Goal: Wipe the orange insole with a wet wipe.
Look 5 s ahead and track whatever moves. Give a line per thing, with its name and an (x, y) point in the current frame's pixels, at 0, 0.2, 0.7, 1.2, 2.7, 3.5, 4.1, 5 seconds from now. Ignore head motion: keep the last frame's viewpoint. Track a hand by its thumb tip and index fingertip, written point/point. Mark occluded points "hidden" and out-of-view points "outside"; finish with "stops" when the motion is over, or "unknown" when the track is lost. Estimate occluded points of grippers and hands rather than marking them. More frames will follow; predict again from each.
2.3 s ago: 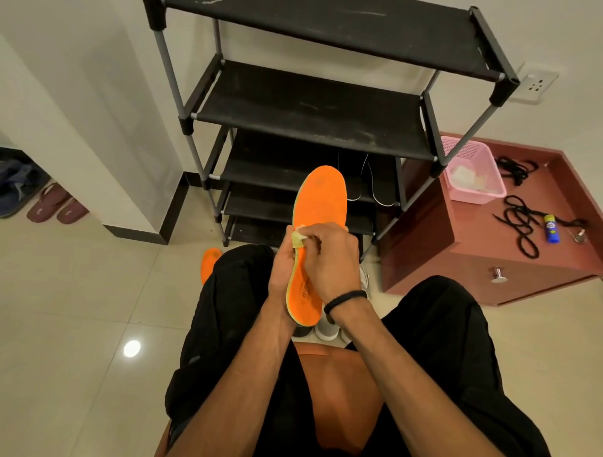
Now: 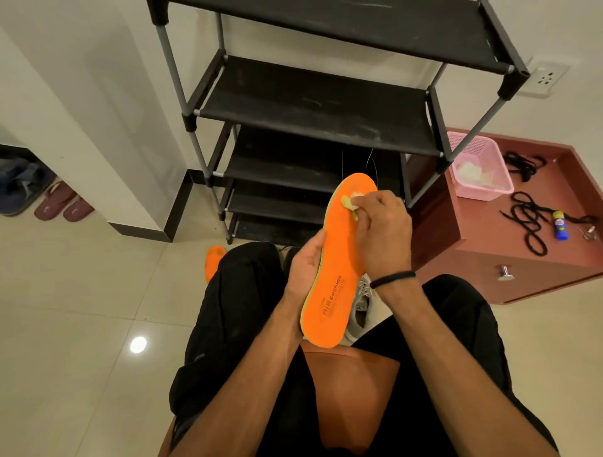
orange insole: (339, 261) (332, 289) (326, 302) (315, 295) (316, 283) (312, 280) (316, 248) hidden
yellow wet wipe: (351, 203) (315, 236) (310, 226) (299, 273) (313, 238) (327, 275) (323, 266) (329, 224)
left hand: (322, 232)/(345, 241) (300, 217)/(342, 231) (300, 228)/(340, 233) (282, 224)/(319, 226) (293, 223)/(329, 229) (291, 226)/(320, 233) (289, 232)/(333, 234) unknown
right hand: (365, 212)/(359, 206) (328, 242)/(317, 234) (326, 228)/(313, 221) (305, 275)/(298, 264) (327, 242)/(316, 237) (325, 276)/(328, 268) (330, 271)/(326, 264) (343, 230)/(333, 223)

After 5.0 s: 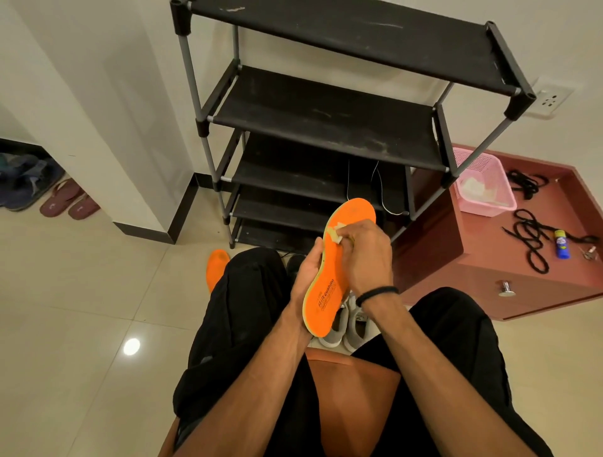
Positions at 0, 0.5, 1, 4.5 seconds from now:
orange insole: hidden hidden (344, 270) (319, 248)
yellow wet wipe: (335, 233) (311, 282) (360, 214) (369, 307)
right hand: (350, 240)/(339, 232) (316, 286)/(310, 278) (376, 222)/(366, 215) (361, 274)/(345, 291)

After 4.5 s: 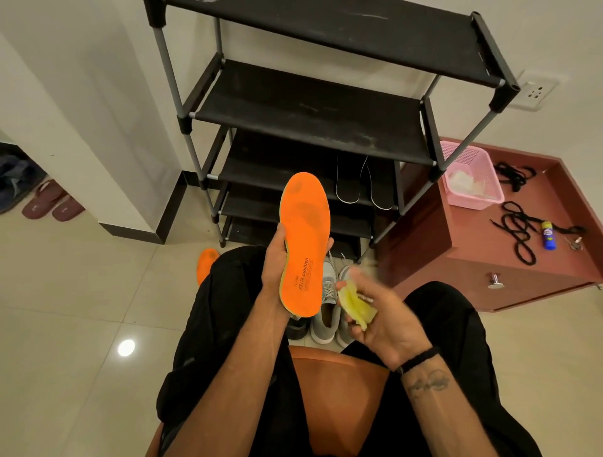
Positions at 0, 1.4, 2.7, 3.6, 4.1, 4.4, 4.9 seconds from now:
orange insole: (305, 245) (310, 170) (308, 164) stops
yellow wet wipe: (356, 304) (322, 194) (342, 255) (347, 263) (341, 269) (347, 266) (350, 265)
left hand: (295, 219)/(312, 223) (301, 186)/(298, 188) (343, 251)/(342, 253) (341, 264)/(339, 262) (331, 257)/(321, 253) (347, 261)/(326, 245) (342, 268)/(339, 248)
right hand: (347, 272)/(332, 289) (311, 180)/(314, 185) (350, 257)/(346, 256) (362, 260)/(361, 261) (349, 272)/(358, 259) (354, 275)/(355, 253) (358, 273)/(359, 252)

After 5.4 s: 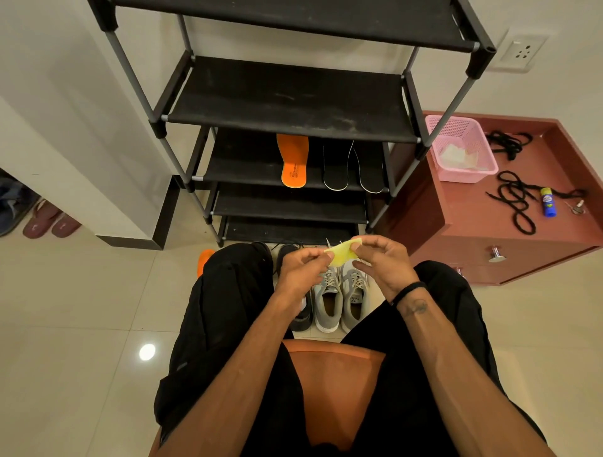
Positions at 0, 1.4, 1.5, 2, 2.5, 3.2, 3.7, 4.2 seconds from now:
orange insole: (204, 260) (204, 260) (204, 260) (200, 270) (204, 270) (222, 228) (317, 246) (292, 276)
yellow wet wipe: (343, 252) (240, 247) (239, 250) (249, 257) (244, 263) (263, 231) (339, 257) (333, 270)
left hand: (332, 252)/(331, 251) (200, 288)/(204, 290) (207, 298)/(210, 305) (219, 305)/(219, 309) (230, 299)/(213, 318) (245, 245)/(243, 248) (333, 252)/(329, 268) (248, 221)/(300, 228)
right hand: (353, 247)/(353, 243) (238, 245)/(240, 243) (236, 250)/(239, 247) (247, 253)/(250, 254) (243, 260)/(245, 262) (262, 230)/(260, 232) (336, 261)/(337, 260) (332, 265)/(338, 258)

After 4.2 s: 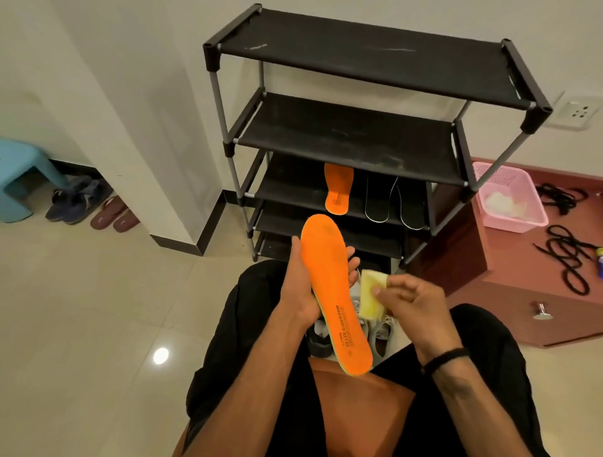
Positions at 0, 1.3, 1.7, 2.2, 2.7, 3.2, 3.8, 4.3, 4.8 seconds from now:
orange insole: (334, 292) (350, 318) (343, 303) (345, 306) (353, 308) (345, 293) (340, 291) (337, 301) (343, 307)
yellow wet wipe: (372, 294) (344, 220) (327, 278) (337, 247) (354, 231) (339, 316) (325, 307) (319, 244) (324, 262)
left hand: (297, 237)/(342, 251) (334, 251)/(366, 259) (316, 242)/(350, 249) (318, 246)/(353, 252) (327, 248)/(359, 254) (318, 238)/(359, 246) (313, 238)/(352, 243) (316, 243)/(350, 246) (318, 245)/(353, 254)
right hand: (371, 289)/(378, 284) (360, 230)/(349, 221) (341, 287)/(325, 278) (351, 255)/(339, 248) (365, 241)/(360, 235) (352, 324)/(338, 315) (342, 311)/(326, 302) (333, 245)/(321, 242) (339, 266)/(324, 261)

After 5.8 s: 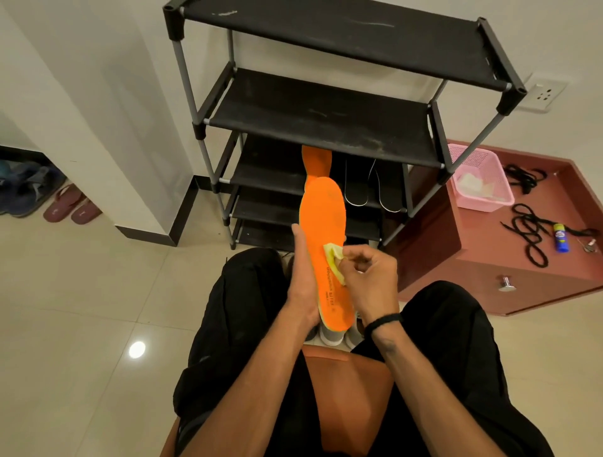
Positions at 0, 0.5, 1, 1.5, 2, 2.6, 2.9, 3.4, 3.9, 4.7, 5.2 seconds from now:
orange insole: (324, 254) (316, 242) (318, 243) (323, 237) (323, 242) (311, 240) (301, 235) (304, 240) (305, 242) (320, 242) (336, 246)
yellow wet wipe: (334, 261) (351, 259) (340, 249) (316, 248) (314, 271) (314, 300) (305, 294) (327, 291) (320, 304) (326, 288) (331, 269)
left hand: (294, 229)/(340, 239) (291, 229)/(343, 238) (295, 226)/(337, 237) (298, 230)/(340, 239) (299, 231)/(341, 242) (289, 231)/(332, 234) (276, 231)/(319, 231) (279, 232)/(320, 231) (281, 234)/(322, 234) (296, 233)/(339, 241) (311, 238)/(358, 247)
right hand: (340, 258)/(339, 253) (352, 262)/(351, 249) (344, 244)/(346, 240) (325, 251)/(318, 246) (325, 285)/(313, 280) (327, 314)/(317, 303) (317, 302)/(307, 294) (334, 303)/(330, 293) (329, 319)/(322, 309) (333, 300)/(327, 292) (340, 279)/(330, 274)

